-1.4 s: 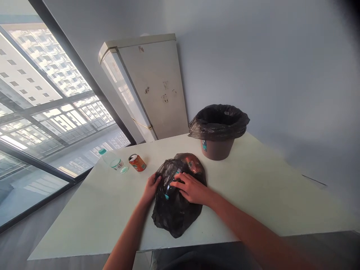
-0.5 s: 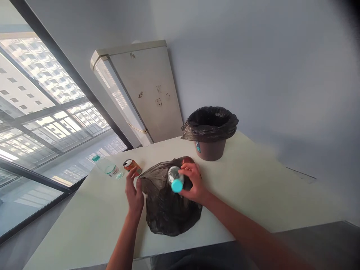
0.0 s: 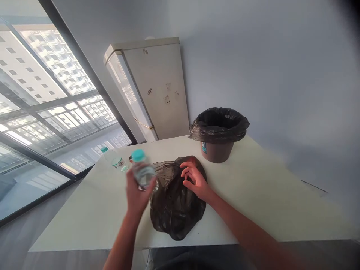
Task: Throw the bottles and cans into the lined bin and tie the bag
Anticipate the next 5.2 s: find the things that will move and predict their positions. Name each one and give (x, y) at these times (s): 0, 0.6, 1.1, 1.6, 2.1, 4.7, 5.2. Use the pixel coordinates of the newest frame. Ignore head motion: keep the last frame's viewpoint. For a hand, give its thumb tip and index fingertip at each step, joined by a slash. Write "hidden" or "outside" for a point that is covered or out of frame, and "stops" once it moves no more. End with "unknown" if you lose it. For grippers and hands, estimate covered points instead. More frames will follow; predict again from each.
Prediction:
loose black plastic bag: (177, 201) (177, 201) (177, 201) (184, 193) (185, 193) (187, 198) (187, 198)
clear bottle with teal cap: (143, 171) (100, 183) stops
orange soda can: (192, 161) (192, 161) (192, 161) (196, 170) (195, 169) (127, 195) (136, 181)
left hand: (154, 177)/(140, 167) (119, 185)/(105, 188) (119, 189)/(114, 187) (184, 197)/(188, 194) (180, 192)/(181, 186) (112, 204)/(139, 186) (142, 183)/(135, 182)
right hand: (184, 184)/(182, 167) (178, 191)/(180, 195) (181, 187)/(178, 188) (196, 168)/(198, 169) (192, 172)/(196, 167) unknown

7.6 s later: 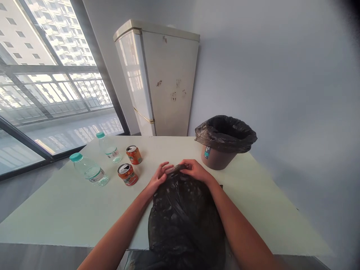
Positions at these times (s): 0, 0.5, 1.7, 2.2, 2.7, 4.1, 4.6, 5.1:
loose black plastic bag: (186, 216) (187, 211) (187, 223) (177, 206) (177, 184) (178, 183) (169, 197) (175, 192)
left hand: (169, 176)/(170, 166) (171, 180)/(167, 170) (187, 209)/(184, 205) (184, 199)/(182, 199) (175, 199)/(178, 196) (175, 196)/(179, 196) (167, 172)/(178, 186) unknown
right hand: (180, 172)/(179, 171) (179, 175)/(178, 173) (179, 174)/(178, 173) (176, 171)/(173, 171) (188, 161)/(189, 152) (186, 157)/(186, 154) (175, 178)/(168, 178) (180, 165)/(177, 166)

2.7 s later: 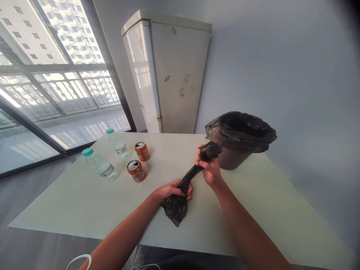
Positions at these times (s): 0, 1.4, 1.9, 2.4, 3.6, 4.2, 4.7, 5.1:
loose black plastic bag: (187, 182) (188, 181) (178, 194) (185, 190) (184, 183) (184, 182) (174, 172) (184, 181)
left hand: (185, 198)/(188, 195) (184, 195)/(189, 195) (176, 169)/(187, 184) unknown
right hand: (199, 159)/(200, 149) (197, 155)/(196, 152) (185, 175)/(178, 176) (190, 163)/(187, 164) (193, 158)/(193, 157) (195, 156)/(197, 155) (188, 171)/(179, 167) (195, 153)/(192, 161)

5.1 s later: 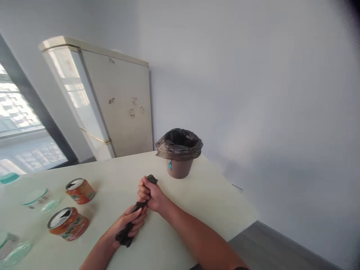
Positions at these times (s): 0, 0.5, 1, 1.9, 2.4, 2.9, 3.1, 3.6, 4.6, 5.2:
loose black plastic bag: (137, 211) (139, 209) (129, 213) (135, 197) (137, 192) (150, 177) (149, 179) (148, 183) (211, 199) (211, 199)
small brown bin: (179, 163) (179, 163) (179, 163) (179, 163) (179, 163) (179, 163) (179, 163) (179, 163) (179, 163) (167, 176)
black bin liner: (179, 144) (179, 144) (179, 144) (179, 144) (179, 144) (179, 144) (179, 144) (179, 144) (179, 144) (168, 152)
left hand: (141, 208)/(142, 214) (139, 202)/(139, 213) (132, 201)/(135, 202) (135, 198)/(136, 204) (136, 198)/(139, 205) (136, 198)/(140, 205) (137, 198)/(140, 205) (137, 198)/(140, 206) (139, 198)/(142, 205) (137, 200)/(141, 208)
right hand: (144, 177)/(143, 185) (137, 188)/(142, 192) (120, 227)/(114, 198) (134, 200)/(133, 195) (138, 191)/(135, 187) (155, 183)/(144, 177) (148, 190)/(142, 182) (143, 198)/(142, 187) (208, 183)/(201, 175) (166, 167)/(164, 165)

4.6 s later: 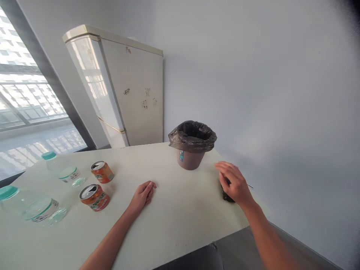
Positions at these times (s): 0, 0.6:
small brown bin: (191, 154) (179, 166)
black bin liner: (192, 137) (182, 143)
right hand: (221, 176)/(215, 167) (181, 157)/(179, 154)

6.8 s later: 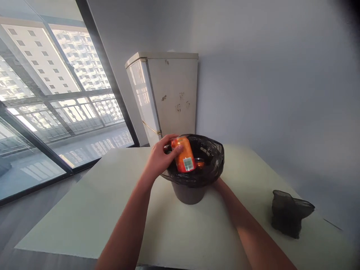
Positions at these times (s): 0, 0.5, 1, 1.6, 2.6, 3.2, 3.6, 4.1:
orange soda can: (183, 154) (195, 160) (195, 160) hidden hidden hidden hidden hidden
black bin liner: hidden (191, 157) (181, 149) (188, 151) (187, 156) (188, 152) stops
left hand: (179, 143)/(175, 136) (158, 175)/(152, 154) (142, 132)/(141, 135) unknown

